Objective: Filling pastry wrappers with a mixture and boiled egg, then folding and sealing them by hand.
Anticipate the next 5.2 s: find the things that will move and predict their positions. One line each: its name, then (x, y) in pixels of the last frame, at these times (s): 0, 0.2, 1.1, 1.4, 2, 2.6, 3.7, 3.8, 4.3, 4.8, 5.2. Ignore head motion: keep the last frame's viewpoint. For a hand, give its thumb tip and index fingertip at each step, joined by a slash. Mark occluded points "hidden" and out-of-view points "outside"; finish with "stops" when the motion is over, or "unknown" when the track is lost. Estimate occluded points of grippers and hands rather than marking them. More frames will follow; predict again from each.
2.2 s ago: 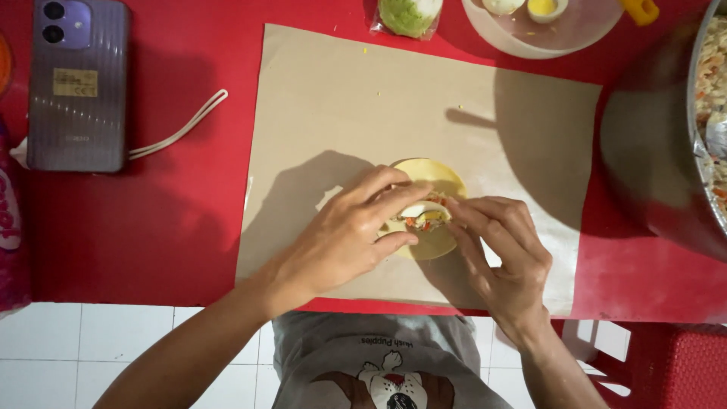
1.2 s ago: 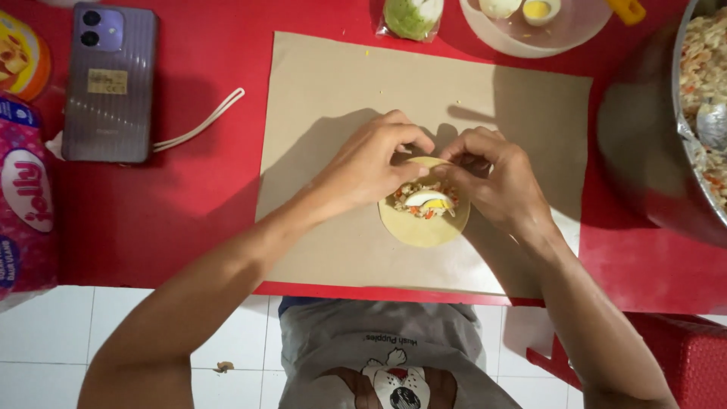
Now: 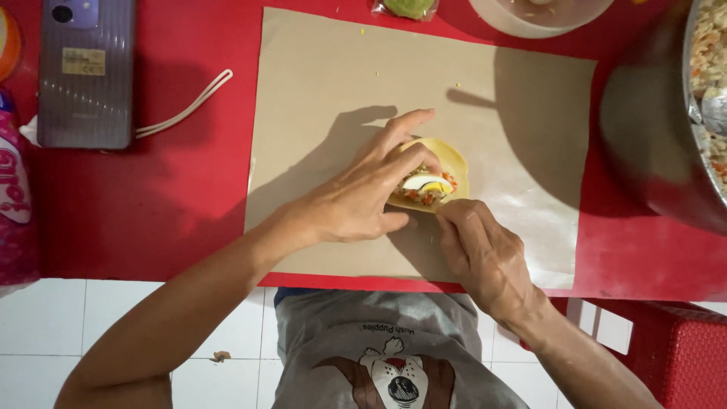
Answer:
yellow pastry wrapper with filling and egg slice: (428, 178) (429, 181) (425, 183) (425, 182) (422, 184) (424, 189) (419, 179) (422, 181) (428, 193) (422, 201) (432, 208)
left hand: (397, 220)/(433, 176) (401, 218)/(432, 183) (425, 159)/(431, 111) (426, 173)/(436, 125) (424, 182)/(439, 137) (422, 186)/(439, 149) (443, 192)/(434, 161) (443, 193)/(433, 164) (439, 196)/(432, 182) (413, 189)/(414, 174) (426, 198)/(431, 181)
right hand: (442, 220)/(441, 215) (436, 223)/(435, 206) (430, 199)/(424, 199) (432, 194)/(425, 201) (427, 189)/(433, 184) (431, 180)/(438, 172) (444, 182)/(452, 171) (442, 192)/(448, 170) (449, 188)/(450, 188) (494, 207)/(496, 174) (499, 206)/(478, 196)

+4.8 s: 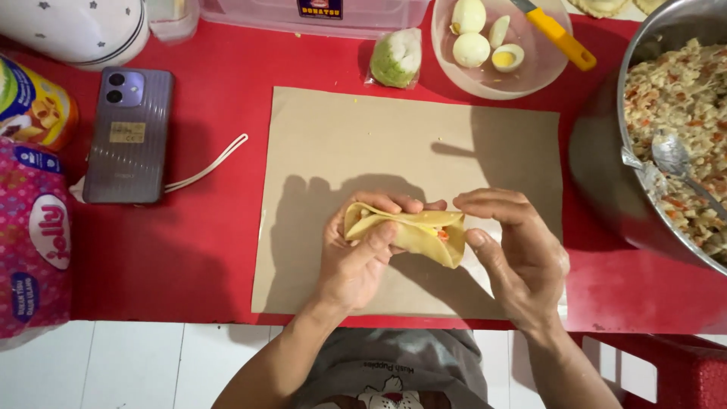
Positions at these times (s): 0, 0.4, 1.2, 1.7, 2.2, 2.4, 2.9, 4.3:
yellow pastry wrapper with filling and egg slice: (407, 232) (416, 237) (431, 226) (470, 202) (476, 195) (487, 194) (490, 195) (466, 194)
left hand: (395, 220)/(397, 207) (407, 227)/(412, 214) (437, 229)/(442, 215) (477, 219)/(471, 181) (493, 213)/(490, 172) (496, 214)/(493, 178) (502, 217)/(499, 178) (486, 211)/(478, 173)
right hand: (465, 234)/(465, 205) (468, 232)/(451, 225) (463, 238)/(472, 223) (512, 202)/(518, 204) (509, 205)/(517, 185) (501, 211)/(516, 169) (490, 184)/(492, 176) (480, 201)/(482, 183)

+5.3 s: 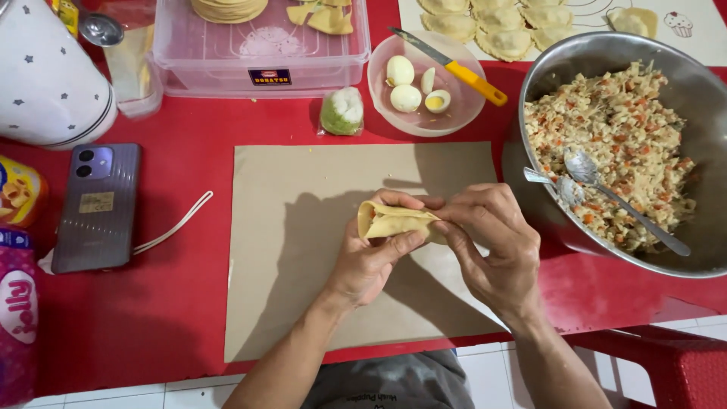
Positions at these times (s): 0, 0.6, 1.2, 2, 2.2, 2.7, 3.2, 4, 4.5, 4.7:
yellow pastry wrapper with filling and egg slice: (402, 222) (403, 216) (397, 218) (397, 217) (400, 215) (407, 217) (430, 200) (440, 173) (447, 179) (444, 180)
left hand: (420, 232)/(415, 206) (413, 222)/(405, 197) (412, 226)/(407, 202) (409, 223)/(408, 203) (410, 221)/(408, 204) (417, 223)/(417, 195) (437, 214)/(431, 183) (449, 182)/(444, 159) (457, 197)/(449, 164) (460, 202)/(454, 170)
right hand: (435, 220)/(433, 212) (432, 230)/(440, 204) (432, 223)/(437, 212) (417, 218)/(420, 211) (421, 230)/(423, 207) (427, 214)/(423, 213) (463, 231)/(458, 189) (481, 185)/(489, 170) (448, 188)/(437, 146) (433, 182)/(424, 159)

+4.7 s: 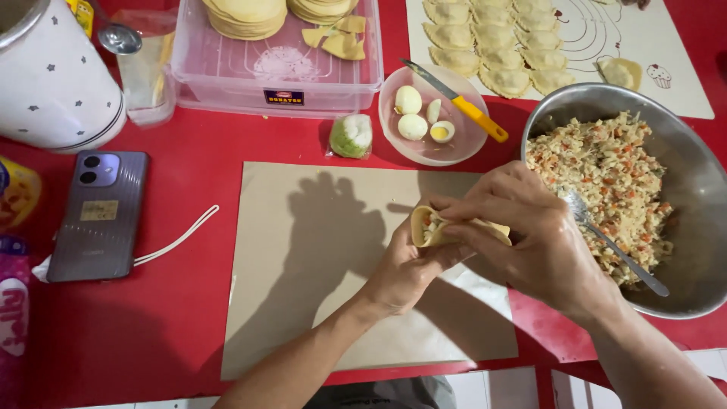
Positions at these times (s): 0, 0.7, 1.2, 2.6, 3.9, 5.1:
yellow pastry wrapper with filling and egg slice: (454, 228) (442, 233) (442, 238) (441, 235) (436, 231) (428, 224)
left hand: (467, 247)/(463, 217) (460, 259)/(457, 232) (462, 262)/(461, 232) (463, 251)/(458, 220) (435, 228)/(429, 221) (436, 227)/(431, 216)
right hand: (446, 231)/(439, 210) (427, 247)/(429, 233) (443, 256)/(419, 246) (442, 230)/(437, 187) (437, 225)/(439, 180) (449, 223)/(468, 184)

